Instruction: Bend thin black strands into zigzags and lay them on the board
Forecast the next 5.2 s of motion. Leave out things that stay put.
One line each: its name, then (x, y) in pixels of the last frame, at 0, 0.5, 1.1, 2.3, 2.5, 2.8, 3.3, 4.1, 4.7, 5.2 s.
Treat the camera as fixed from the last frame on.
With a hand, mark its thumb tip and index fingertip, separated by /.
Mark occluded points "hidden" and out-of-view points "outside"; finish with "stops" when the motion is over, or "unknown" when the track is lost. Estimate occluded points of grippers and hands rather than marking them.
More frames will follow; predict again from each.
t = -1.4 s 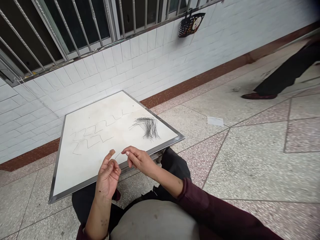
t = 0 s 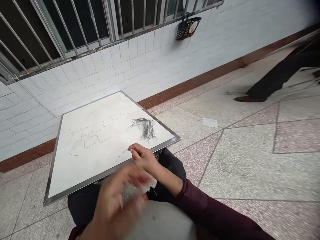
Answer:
thin black strand: (126, 151) (124, 156) (126, 163) (133, 153) (132, 154) (126, 162) (122, 169) (122, 168) (110, 165) (112, 165)
left hand: (121, 194)/(119, 178) (123, 160)/(122, 148) (124, 170)/(125, 156) unknown
right hand: (131, 151)/(129, 152) (129, 156)/(125, 154) (133, 162)/(126, 163) (138, 154)/(136, 154) (138, 155)/(136, 155) (134, 163)/(131, 161) (131, 167)/(128, 166) (131, 165)/(127, 165) (118, 162)/(115, 162) (116, 169)/(113, 163)

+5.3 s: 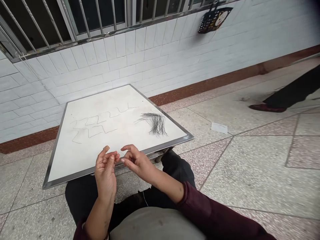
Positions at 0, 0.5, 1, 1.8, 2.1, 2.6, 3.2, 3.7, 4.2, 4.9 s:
thin black strand: (119, 157) (121, 160) (115, 163) (108, 156) (110, 156) (111, 156) (118, 154) (117, 154) (118, 151) (121, 152)
left hand: (112, 155)/(107, 147) (118, 156)/(112, 148) (110, 155)/(104, 149) (110, 155)/(106, 149) (111, 156)/(108, 150) (113, 156)/(112, 151) (121, 159)/(119, 153) (121, 160)/(118, 151) (123, 160)/(121, 151) (127, 162)/(122, 151)
right hand: (122, 159)/(121, 152) (121, 163)/(122, 163) (119, 170)/(120, 172) (120, 167)/(118, 171) (120, 169)/(119, 170) (122, 171)/(120, 172) (127, 171)/(122, 176) (128, 168)/(124, 169) (128, 164)/(127, 164) (132, 166)/(129, 166)

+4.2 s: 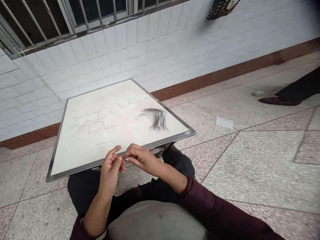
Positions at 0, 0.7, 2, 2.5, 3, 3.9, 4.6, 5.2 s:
thin black strand: (117, 147) (120, 147) (119, 149) (119, 149) (118, 149) (118, 150) (126, 150) (126, 152)
left hand: (122, 155)/(120, 147) (125, 157)/(121, 147) (126, 159)/(122, 147) (125, 159)/(120, 147) (125, 159)/(120, 147) (126, 161)/(120, 148) (136, 167)/(135, 159) (114, 155)/(114, 148)
right hand: (127, 159)/(126, 158) (131, 160)/(128, 161) (135, 157)/(131, 158) (136, 156)/(131, 156) (137, 152)/(131, 154) (132, 160)/(128, 161) (128, 151)/(127, 151) (133, 151)/(132, 153)

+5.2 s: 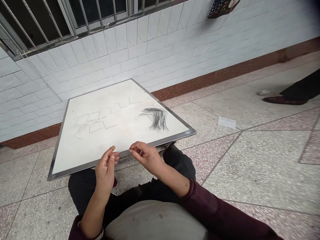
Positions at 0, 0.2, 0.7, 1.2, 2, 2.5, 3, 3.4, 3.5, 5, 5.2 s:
thin black strand: (125, 151) (124, 150) (125, 151) (125, 153) (127, 153) (131, 147) (130, 148) (129, 147) (129, 147) (123, 140) (128, 135)
left hand: (113, 154)/(114, 147) (114, 155)/(114, 148) (114, 158)/(117, 151) (115, 158)/(111, 146) (117, 159)/(115, 148) (130, 161)/(123, 149) (135, 162)/(130, 153) (134, 163)/(126, 150) (134, 163)/(127, 150) (125, 147)/(122, 143) (128, 140)/(126, 138)
right hand: (132, 150)/(131, 152) (131, 149)/(130, 150) (130, 151)/(130, 152) (129, 153)/(131, 155) (132, 150)/(134, 154) (133, 147)/(135, 150) (132, 147)/(133, 150) (132, 146)/(131, 148) (132, 147)/(131, 148) (129, 153)/(124, 152) (132, 145)/(127, 145)

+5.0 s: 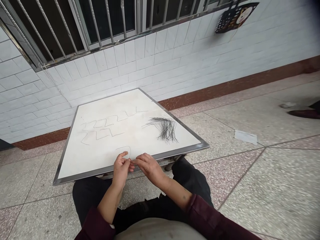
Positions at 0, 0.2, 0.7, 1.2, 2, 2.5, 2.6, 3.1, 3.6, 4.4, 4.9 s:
thin black strand: (130, 149) (135, 144) (125, 129) (122, 128) (124, 126) (127, 121) (126, 121) (131, 130) (134, 132) (134, 136) (133, 137)
left hand: (131, 157)/(128, 152) (135, 150)/(132, 147) (125, 133)/(123, 132) (116, 139)/(115, 137) (122, 130)/(118, 124) (125, 127)/(121, 123) (124, 129)/(120, 124) (128, 141)/(125, 135) (132, 147)/(129, 141) (135, 151)/(131, 143) (135, 150)/(128, 142)
right hand: (136, 163)/(131, 162) (139, 155)/(134, 155) (130, 134)/(126, 135) (129, 129)/(126, 129) (128, 130)/(125, 131) (128, 128)/(126, 129) (129, 128)/(127, 127) (134, 130)/(131, 131) (137, 134)/(134, 135) (138, 136)/(135, 138) (137, 138)/(134, 140)

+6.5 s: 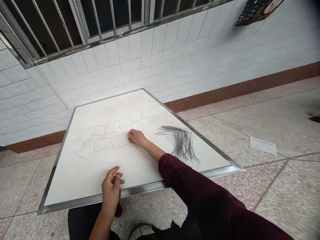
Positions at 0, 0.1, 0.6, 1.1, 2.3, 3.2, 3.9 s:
left hand: (119, 173)/(118, 168) (120, 173)/(119, 168) (121, 159)/(120, 153) (127, 141)/(127, 134) (126, 141)/(120, 132) (114, 136)/(115, 128) (107, 134)/(105, 127)
right hand: (128, 135)/(128, 136) (128, 135)/(129, 136) (134, 135)/(133, 135) (136, 141)/(134, 143) (131, 140)/(128, 142) (135, 133)/(132, 130) (134, 141)/(131, 140)

